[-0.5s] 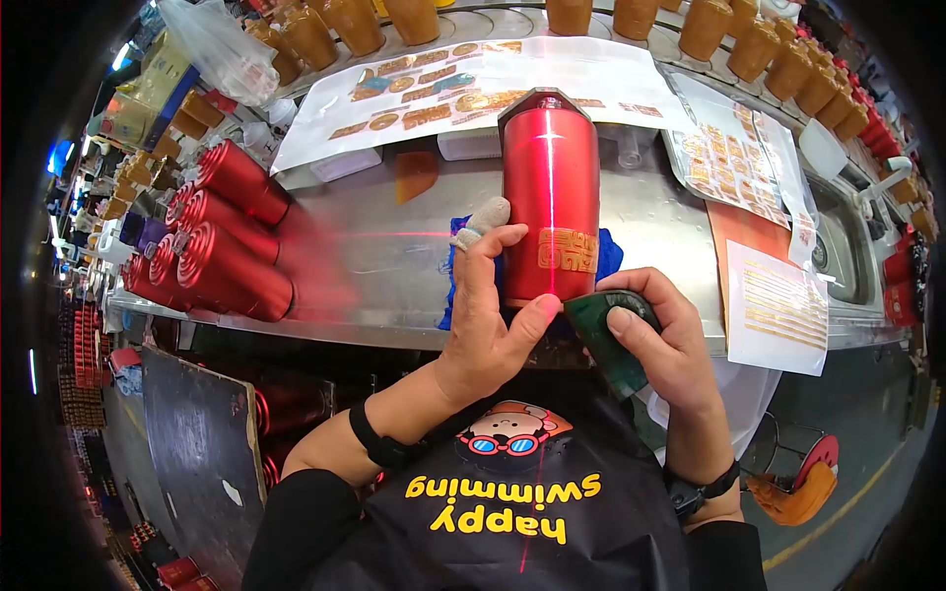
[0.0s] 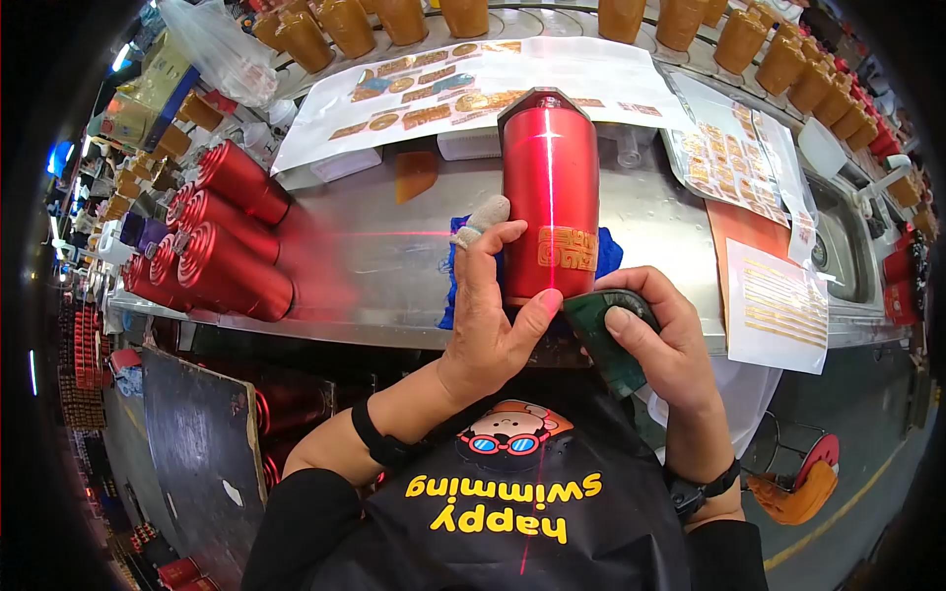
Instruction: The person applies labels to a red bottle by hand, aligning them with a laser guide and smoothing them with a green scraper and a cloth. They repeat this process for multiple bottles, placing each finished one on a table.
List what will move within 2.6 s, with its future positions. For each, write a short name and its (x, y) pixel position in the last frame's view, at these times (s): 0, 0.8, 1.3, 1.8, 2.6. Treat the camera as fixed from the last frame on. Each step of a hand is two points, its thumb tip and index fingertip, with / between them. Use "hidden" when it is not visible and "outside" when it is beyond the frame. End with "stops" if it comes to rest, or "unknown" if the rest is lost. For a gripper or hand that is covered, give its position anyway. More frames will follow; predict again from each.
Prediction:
green scraper: (609, 337) (625, 335) (603, 276) (633, 281) (631, 279)
left hand: (549, 292)/(515, 222) (536, 340)/(553, 334) (552, 312)/(552, 237) (532, 307)/(496, 232) (547, 304)/(523, 231)
right hand: (611, 313)/(600, 292) (627, 312)/(618, 288) (612, 253)/(615, 239) (629, 255)/(631, 249) (634, 249)/(636, 245)

